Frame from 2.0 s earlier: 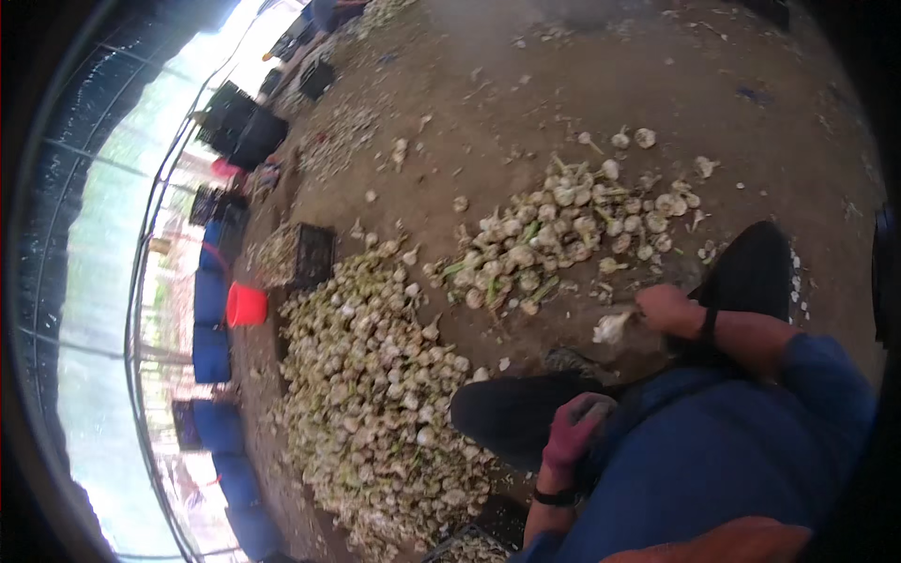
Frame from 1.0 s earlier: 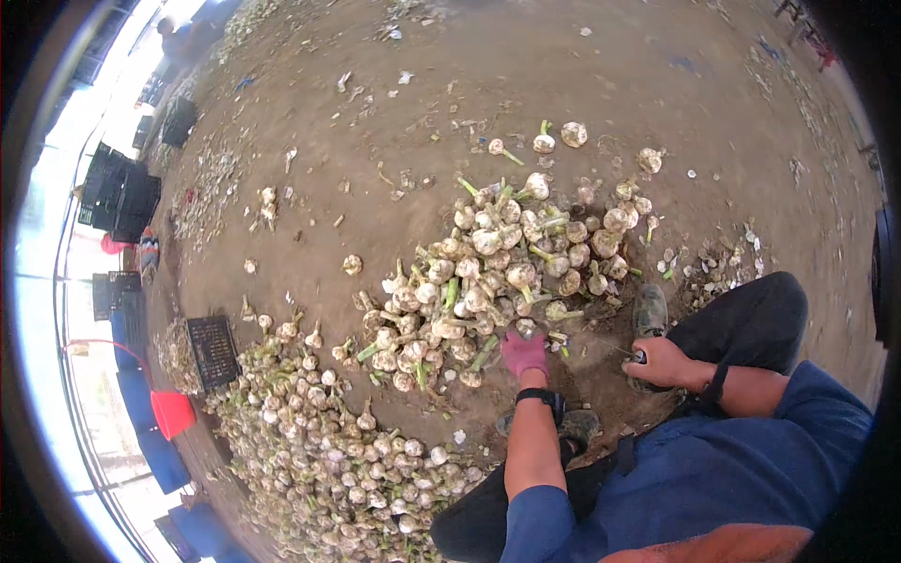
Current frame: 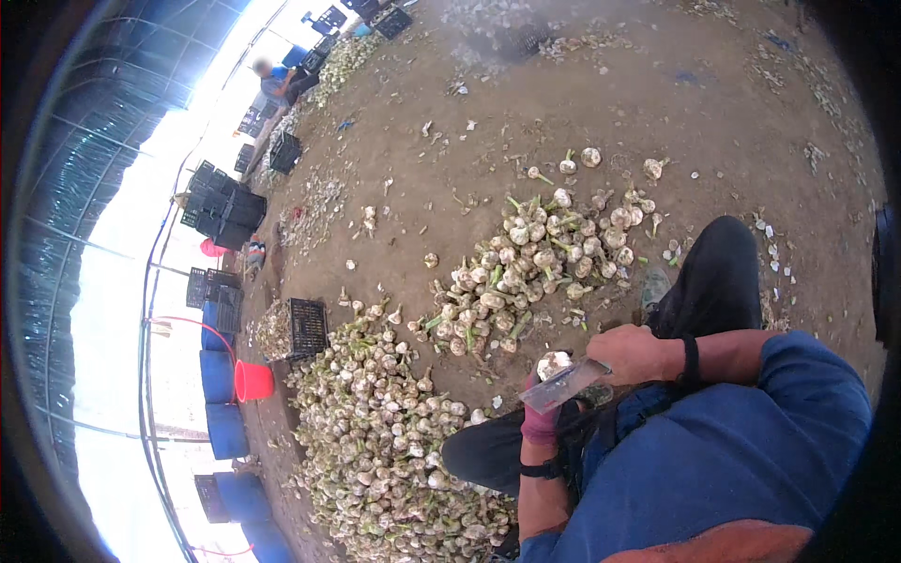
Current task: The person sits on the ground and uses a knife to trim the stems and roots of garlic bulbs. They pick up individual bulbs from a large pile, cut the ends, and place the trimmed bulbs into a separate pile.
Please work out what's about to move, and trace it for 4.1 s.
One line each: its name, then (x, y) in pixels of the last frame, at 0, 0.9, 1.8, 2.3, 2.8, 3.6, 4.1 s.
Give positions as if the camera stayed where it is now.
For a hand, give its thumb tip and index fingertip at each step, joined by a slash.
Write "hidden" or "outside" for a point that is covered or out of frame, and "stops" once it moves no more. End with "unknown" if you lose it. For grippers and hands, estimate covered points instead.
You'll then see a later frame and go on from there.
broad-bladed knife: (563, 384) (571, 387) (597, 328) (599, 336) (579, 326) (602, 317) (570, 301)
large garlic bulb: hidden hidden hidden (511, 312) (568, 362) (574, 391) (573, 353)
left hand: (572, 382)/(565, 362) (580, 390)/(575, 373) (476, 328)/(466, 319) (515, 320)/(492, 316) (560, 357)/(560, 349) (563, 373)/(563, 361) (570, 367)/(561, 342)
right hand: (600, 380)/(598, 359) (606, 378)/(603, 364) (623, 339)/(630, 331) (619, 348)/(630, 339) (604, 338)/(613, 330) (612, 333)/(620, 323) (579, 349)/(583, 335)

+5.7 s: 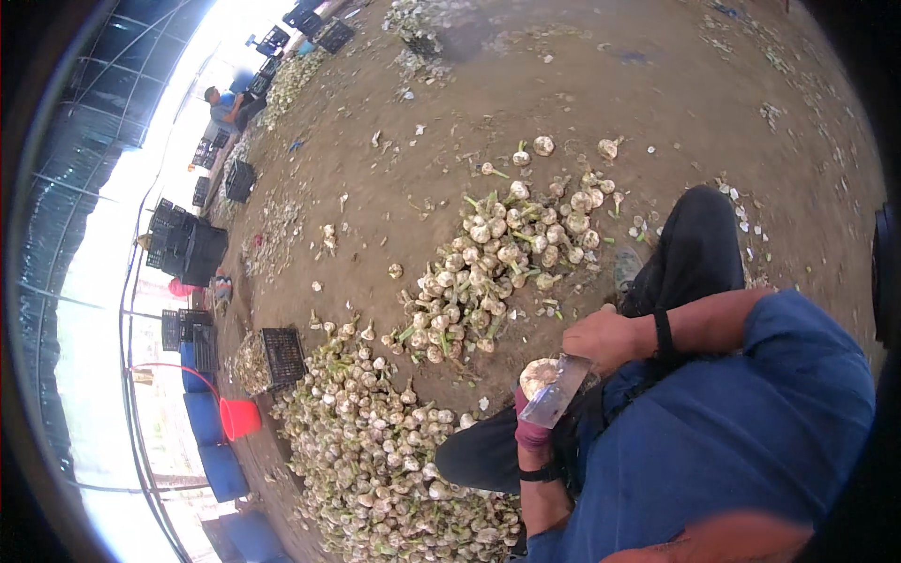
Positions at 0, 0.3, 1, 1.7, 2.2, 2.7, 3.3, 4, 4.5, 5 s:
broad-bladed knife: (555, 391) (557, 303) (551, 395) (554, 342) (561, 298) (567, 306) (575, 310) (551, 286) (551, 352) (549, 359)
large garlic bulb: (541, 377) (557, 415) (546, 378) (543, 382) (534, 380) hidden hidden hidden hidden hidden
garlic bulb: hidden hidden hidden hidden hidden hidden (487, 278) (541, 304) (541, 337) (544, 342)
left hand: (554, 383)/(556, 372) (536, 400)/(553, 407) (567, 396)/(553, 371) (562, 389)/(559, 372) (542, 380)/(536, 364) (355, 437)/(360, 422) (507, 286)/(471, 278) (548, 317)/(538, 298) (569, 373)/(561, 347) (564, 356)/(553, 346)
right hand: (590, 365)/(576, 353) (593, 306)/(597, 298) (589, 381)/(581, 365) (580, 343)/(585, 327) (590, 304)/(593, 293) (589, 313)/(593, 301) (598, 319)/(607, 308) (562, 299)/(577, 299) (585, 354)/(586, 332) (578, 344)/(583, 327)

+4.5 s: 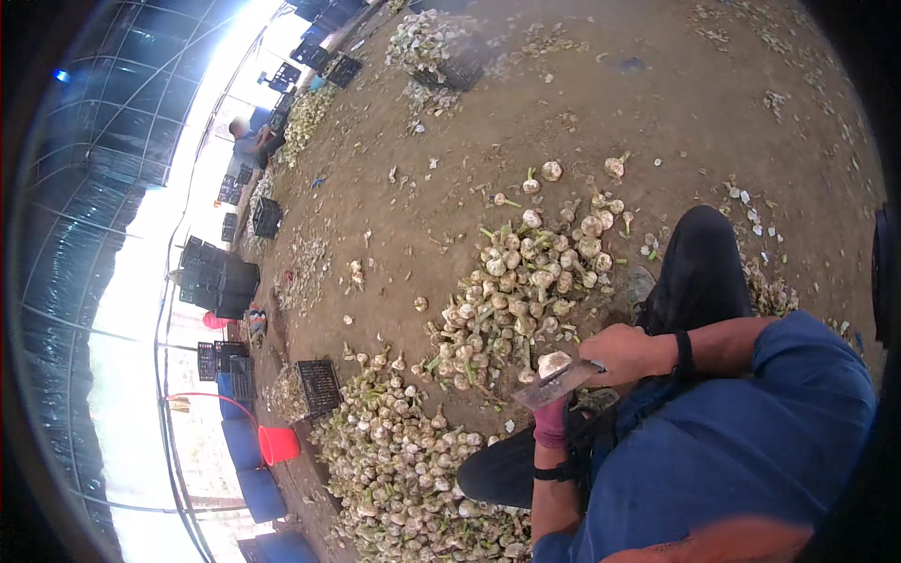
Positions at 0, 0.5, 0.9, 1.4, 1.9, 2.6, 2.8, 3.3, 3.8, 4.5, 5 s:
broad-bladed knife: (556, 384) (559, 388) (552, 328) (545, 335) (596, 343) (606, 338) (608, 346) (580, 317) (551, 338) (560, 407) (580, 349)
garlic bulb: (553, 366) (552, 374) (558, 382) (539, 393) (534, 395) hidden hidden hidden hidden hidden hidden
garlic bulb: hidden hidden hidden hidden hidden hidden (508, 352) (543, 336) (556, 369) (553, 387) (571, 407)
left hand: (582, 398)/(572, 374) (569, 386)/(561, 377) (576, 389)/(565, 371) (552, 391)/(540, 377) (528, 396)/(535, 381) (480, 367)/(482, 364) (510, 358)/(501, 360) (537, 362)/(540, 352) (580, 374)/(562, 353) (576, 400)/(571, 390) (591, 408)/(577, 392)
right hand: (588, 385)/(590, 363) (585, 372)/(591, 356) (576, 357)/(585, 350) (570, 357)/(580, 354) (609, 349)/(614, 340) (614, 349)/(622, 339) (611, 354)/(623, 346) (587, 333)/(602, 337) (566, 362)/(574, 352) (596, 396)/(590, 378) (609, 356)/(617, 344)

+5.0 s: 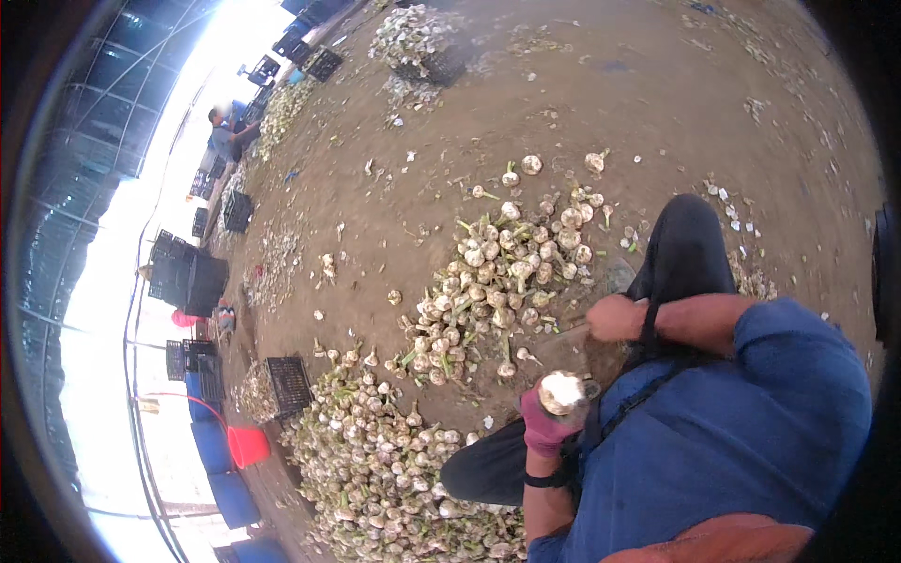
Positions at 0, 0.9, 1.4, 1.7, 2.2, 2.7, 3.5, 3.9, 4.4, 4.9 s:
broad-bladed knife: (563, 338) (527, 340) (542, 388) (567, 326) (564, 317) (583, 326) (567, 322) (548, 352) (535, 328) (549, 384)
garlic bulb: (562, 393) (546, 368) (532, 382) (530, 394) hidden hidden hidden hidden hidden hidden
long-stemmed garlic bulb: (505, 369) (505, 369) (505, 369) (505, 369) (505, 369) (520, 365) (560, 377) (548, 387) (551, 366) (543, 367)
left hand: (582, 393)/(567, 377) (543, 383)/(526, 365) (551, 383)/(544, 372) (504, 391)/(506, 382) (451, 376)/(447, 372) (530, 373)/(518, 372) (561, 359)/(566, 352) (535, 379)/(543, 368) (574, 369)/(549, 347) (565, 377)/(553, 364)
right hand: (594, 343)/(601, 332) (552, 360)/(551, 358) (570, 381)/(573, 365) (586, 337)/(591, 325) (591, 324)/(597, 314) (601, 334)/(613, 326) (586, 335)/(590, 325) (566, 365)/(569, 344) (553, 353)/(549, 350) (585, 377)/(579, 358)

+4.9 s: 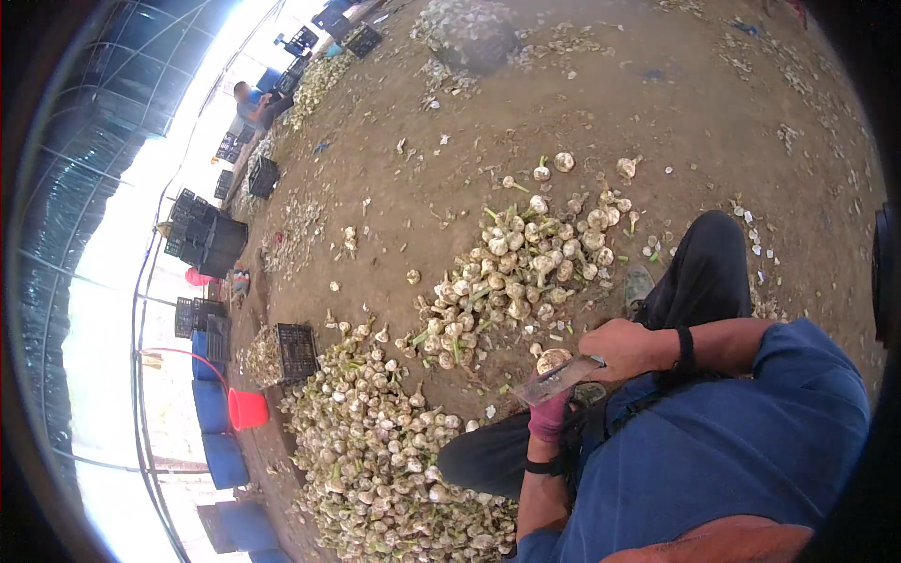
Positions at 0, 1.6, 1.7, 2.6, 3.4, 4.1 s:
broad-bladed knife: (558, 380) (586, 311) (581, 312) (576, 353) (556, 319) (552, 331)
long-stemmed garlic bulb: (553, 363) (539, 371) (525, 372) hidden hidden hidden
garlic bulb: hidden hidden hidden (459, 342) (492, 322) (543, 363)
left hand: (573, 376)/(563, 362) (549, 376)/(548, 363) (531, 375)/(533, 362) (463, 341)/(438, 343) (476, 338)/(479, 332) (556, 370)/(553, 357)
right hand: (594, 377)/(590, 358) (609, 326)/(614, 317) (605, 324)/(611, 315) (600, 356)/(611, 348) (571, 332)/(584, 325) (563, 357)/(566, 340)

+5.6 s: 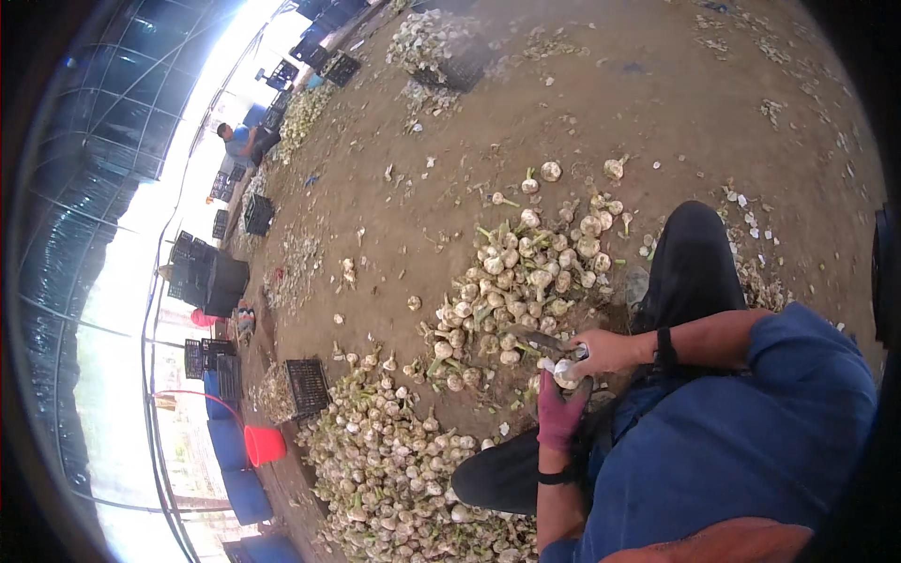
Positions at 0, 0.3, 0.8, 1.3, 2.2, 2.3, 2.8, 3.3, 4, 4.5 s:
broad-bladed knife: (549, 343) (546, 402) (560, 362) (576, 322) (570, 348) (576, 344) (578, 325) (565, 343) (561, 398) (563, 353)
garlic bulb: (566, 373) (543, 381) (554, 381) (534, 400) hidden hidden hidden hidden hidden hidden
garlic bulb: hidden hidden hidden hidden (536, 386) (536, 386) (562, 354) (557, 368) (551, 385) (547, 397)
left hand: (583, 379)/(569, 362) (575, 400)/(561, 379) (567, 377)/(571, 371) (509, 393)/(517, 391) (486, 381)/(485, 379) (524, 376)/(514, 378) (552, 370)/(556, 366) (574, 372)/(564, 355) (577, 390)/(566, 379) (563, 402)/(553, 384)
right hand: (568, 376)/(567, 359) (574, 394)/(569, 372) (585, 366)/(587, 355) (603, 332)/(603, 324) (589, 351)/(595, 339) (593, 351)/(600, 339) (583, 336)/(594, 327) (575, 358)/(581, 350) (591, 379)/(591, 364) (590, 357)/(594, 345)

